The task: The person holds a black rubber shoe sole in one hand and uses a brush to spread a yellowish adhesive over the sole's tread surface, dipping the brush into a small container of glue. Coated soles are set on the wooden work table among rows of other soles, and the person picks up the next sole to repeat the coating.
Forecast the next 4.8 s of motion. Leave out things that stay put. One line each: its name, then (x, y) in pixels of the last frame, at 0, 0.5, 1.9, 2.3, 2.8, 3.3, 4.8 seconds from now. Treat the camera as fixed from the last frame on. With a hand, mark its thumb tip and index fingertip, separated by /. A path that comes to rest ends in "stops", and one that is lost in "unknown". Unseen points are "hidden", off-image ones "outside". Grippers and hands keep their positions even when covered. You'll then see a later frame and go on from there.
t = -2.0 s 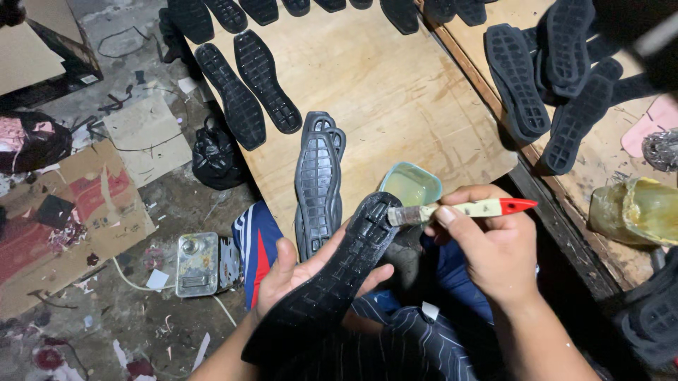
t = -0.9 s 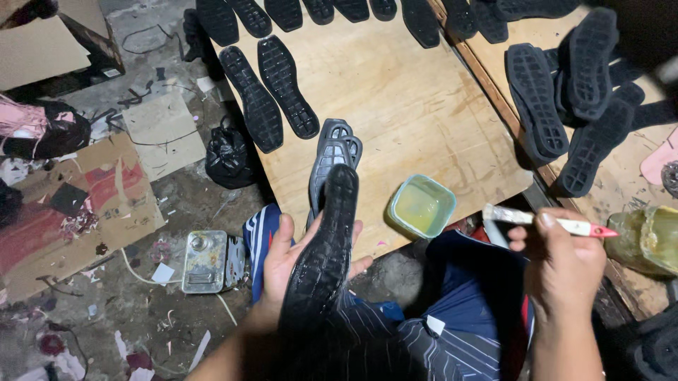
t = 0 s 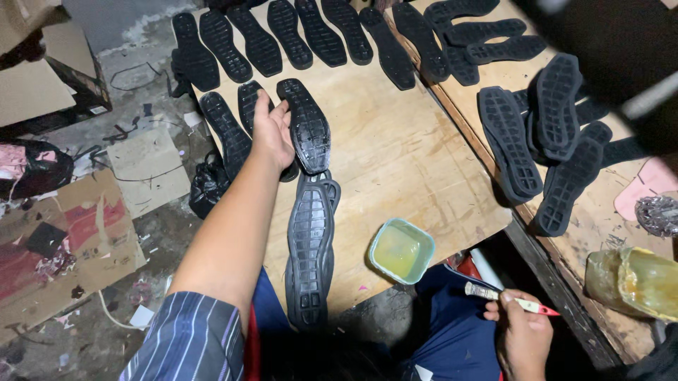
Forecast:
red-tipped glue brush: (511, 301) (512, 302) (422, 243) (445, 256) (468, 282) (424, 299) (406, 353)
black rubber shoe sole: (309, 252) (309, 252) (267, 336) (273, 339) (321, 327) (349, 287) (349, 234)
left hand: (256, 78)/(295, 93) (255, 81)/(292, 102) (240, 320)/(287, 274) (206, 329)/(305, 285) (298, 283)/(347, 274) (325, 245)/(380, 251) (325, 196)/(368, 189)
right hand: (507, 291)/(503, 286) (509, 293)/(505, 289) (409, 247)/(419, 243) (441, 261)/(447, 252) (485, 277)/(469, 274) (422, 300)/(412, 286) (384, 368)/(383, 346)

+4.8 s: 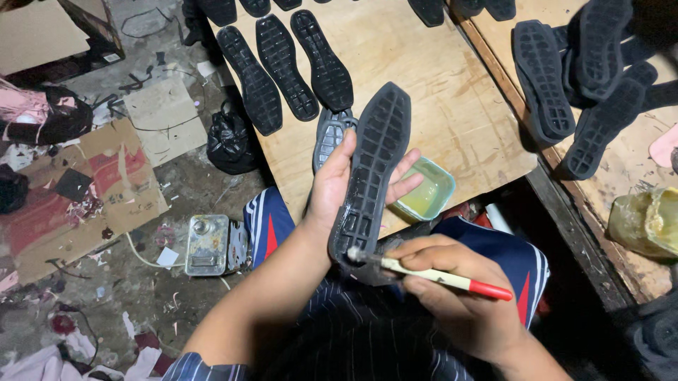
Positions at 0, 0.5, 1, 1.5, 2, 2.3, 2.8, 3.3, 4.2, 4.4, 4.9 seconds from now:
red-tipped glue brush: (427, 274) (442, 271) (432, 286) (408, 297) (455, 273) (464, 220) (494, 193) (453, 180) (421, 249) (424, 253) (469, 196)
black rubber shoe sole: (370, 175) (369, 167) (368, 173) (362, 155) (362, 175) (375, 207) (346, 208) (324, 216) (365, 235) (367, 237) (363, 248)
left hand: (348, 132)/(392, 125) (346, 125)/(396, 118) (339, 131)/(393, 120) (324, 123)/(377, 103) (323, 138)/(378, 119) (350, 171)/(404, 176) (312, 177)/(363, 163) (290, 184)/(322, 148) (356, 193)/(378, 161) (355, 190)/(385, 163) (321, 189)/(391, 180)
right hand: (404, 287)/(404, 268) (418, 278)/(419, 264) (415, 290)/(415, 276) (393, 301)/(395, 283) (427, 277)/(434, 258) (441, 225)/(445, 211) (469, 193)/(473, 183) (441, 185)/(449, 177) (401, 251)/(409, 240) (400, 258)/(410, 243) (447, 198)/(458, 187)

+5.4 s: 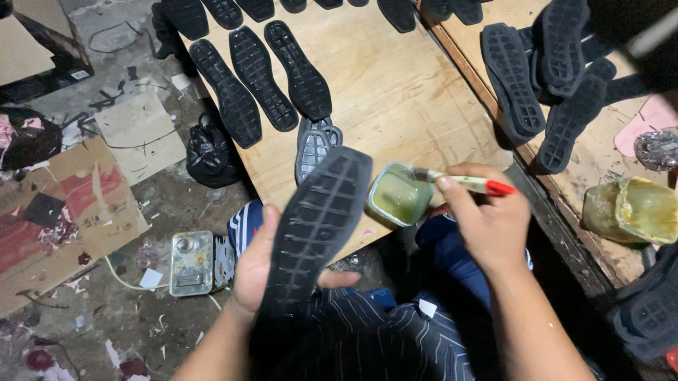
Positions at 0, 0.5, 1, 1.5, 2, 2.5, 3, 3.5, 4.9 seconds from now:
red-tipped glue brush: (459, 181) (441, 190) (455, 212) (426, 216) (435, 203) (442, 221) (431, 230) (417, 201) (440, 221)
black rubber shoe sole: (305, 249) (302, 251) (335, 261) (337, 263) (326, 263) (318, 265) (318, 268) (291, 257) (323, 260)
left hand: (270, 205)/(321, 179) (273, 208)/(328, 192) (316, 216)/(353, 187) (324, 225)/(360, 195) (312, 225)/(349, 195) (301, 221)/(345, 197) (298, 221)/(340, 199) (263, 209)/(315, 201) (295, 219)/(348, 203)
right hand: (446, 186)/(449, 178) (433, 197)/(435, 190) (452, 214)/(451, 198) (414, 219)/(419, 205) (427, 205)/(429, 196) (431, 232)/(436, 219) (424, 242)/(425, 231) (409, 208)/(414, 197) (429, 230)/(434, 218)

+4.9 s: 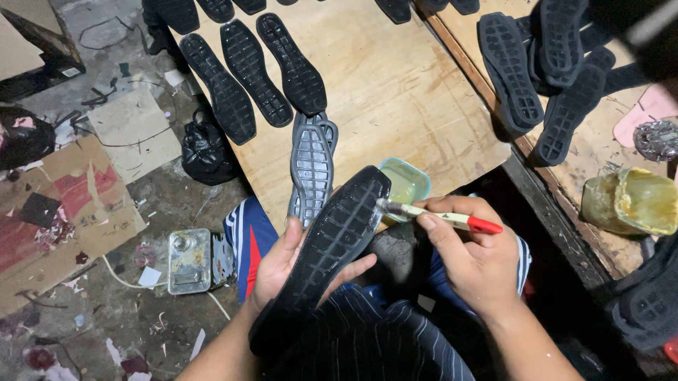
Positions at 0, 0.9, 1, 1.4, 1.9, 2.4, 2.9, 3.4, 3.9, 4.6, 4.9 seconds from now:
red-tipped glue brush: (438, 216) (426, 265) (413, 272) (475, 200) (399, 243) (408, 230) (460, 194) (481, 199) (368, 276) (367, 278) (377, 247)
black rubber shoe sole: (320, 257) (335, 233) (337, 234) (327, 261) (332, 253) (340, 256) (334, 265) (326, 264) (342, 228) (344, 224) (345, 240)
left hand: (291, 216)/(344, 199) (291, 191)/(362, 191) (292, 191)/(365, 194) (278, 210)/(350, 192) (284, 211)/(356, 191) (292, 205)/(367, 192) (283, 212)/(363, 204) (267, 208)/(351, 200) (283, 181)/(360, 191) (287, 171)/(360, 156) (294, 186)/(367, 174)
right hand: (426, 225)/(431, 213) (403, 273)/(411, 261) (396, 277)/(403, 260) (462, 207)/(466, 196) (388, 239)/(388, 232) (400, 234)/(404, 227) (454, 192)/(454, 187) (476, 197)/(474, 194) (360, 272)/(361, 259) (355, 274)/(358, 259) (364, 246)/(369, 234)

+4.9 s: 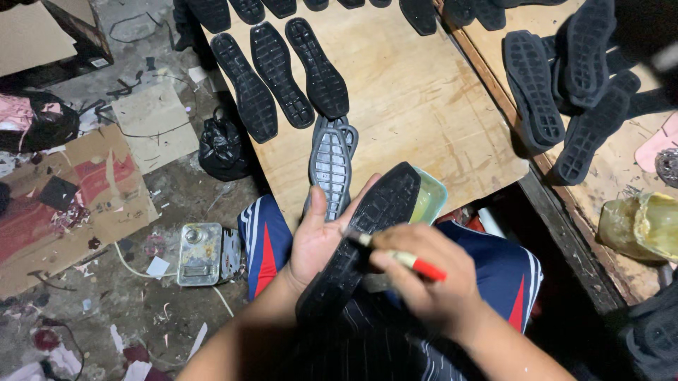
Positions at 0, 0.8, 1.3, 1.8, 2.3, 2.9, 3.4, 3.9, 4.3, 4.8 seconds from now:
red-tipped glue brush: (393, 253) (453, 202) (422, 249) (396, 272) (392, 297) (380, 295) (397, 313) (430, 233) (381, 331) (402, 311)
black rubber shoe sole: (358, 243) (321, 213) (362, 211) (361, 207) (353, 194) (354, 173) (367, 193) (371, 221) (358, 192) (348, 232)
left hand: (312, 187)/(385, 180) (259, 189)/(327, 167) (308, 186)/(376, 172) (308, 178)/(372, 165) (294, 160)/(361, 145) (291, 144)/(360, 120) (305, 161)/(376, 142) (311, 180)/(389, 176) (294, 158)/(366, 138) (280, 194)/(368, 187)
right hand: (380, 251)/(385, 239) (441, 206)/(449, 196) (413, 258)/(414, 242) (386, 285)/(387, 272) (384, 310)/(385, 293) (381, 316)/(372, 299) (376, 323)/(378, 298) (411, 235)/(414, 216) (404, 350)/(386, 311) (380, 317)/(383, 297)

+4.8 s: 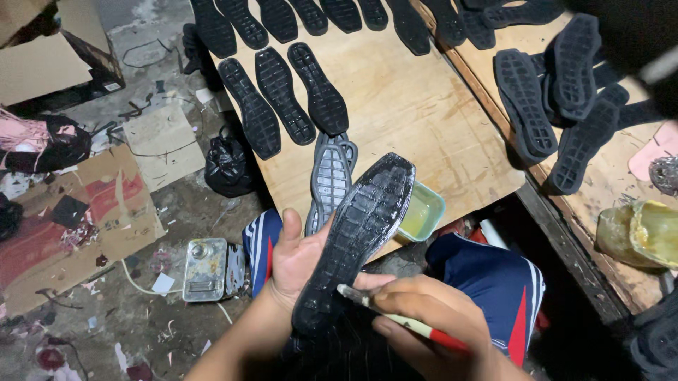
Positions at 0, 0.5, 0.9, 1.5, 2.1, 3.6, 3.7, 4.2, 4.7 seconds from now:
red-tipped glue brush: (403, 320) (493, 204) (466, 205) (469, 233) (485, 212) (497, 256) (460, 269) (405, 284) (414, 258)
black rubber shoe sole: (350, 243) (351, 268) (346, 280) (341, 259) (348, 261) (337, 198) (340, 190) (337, 187) (337, 193)
left hand: (283, 207)/(368, 199) (283, 236)/(374, 223) (281, 244)/(369, 230) (270, 230)/(355, 215) (282, 242)/(359, 219) (288, 168)/(337, 144) (291, 163)/(336, 135) (298, 178)/(321, 141) (312, 202)/(298, 156)
right hand: (382, 326)/(384, 305) (474, 204)/(482, 192) (453, 203)/(456, 193) (455, 233)/(455, 221) (470, 214)/(477, 203) (484, 261)/(479, 244) (438, 276)/(439, 244) (363, 302)/(402, 226) (385, 261)/(403, 214)

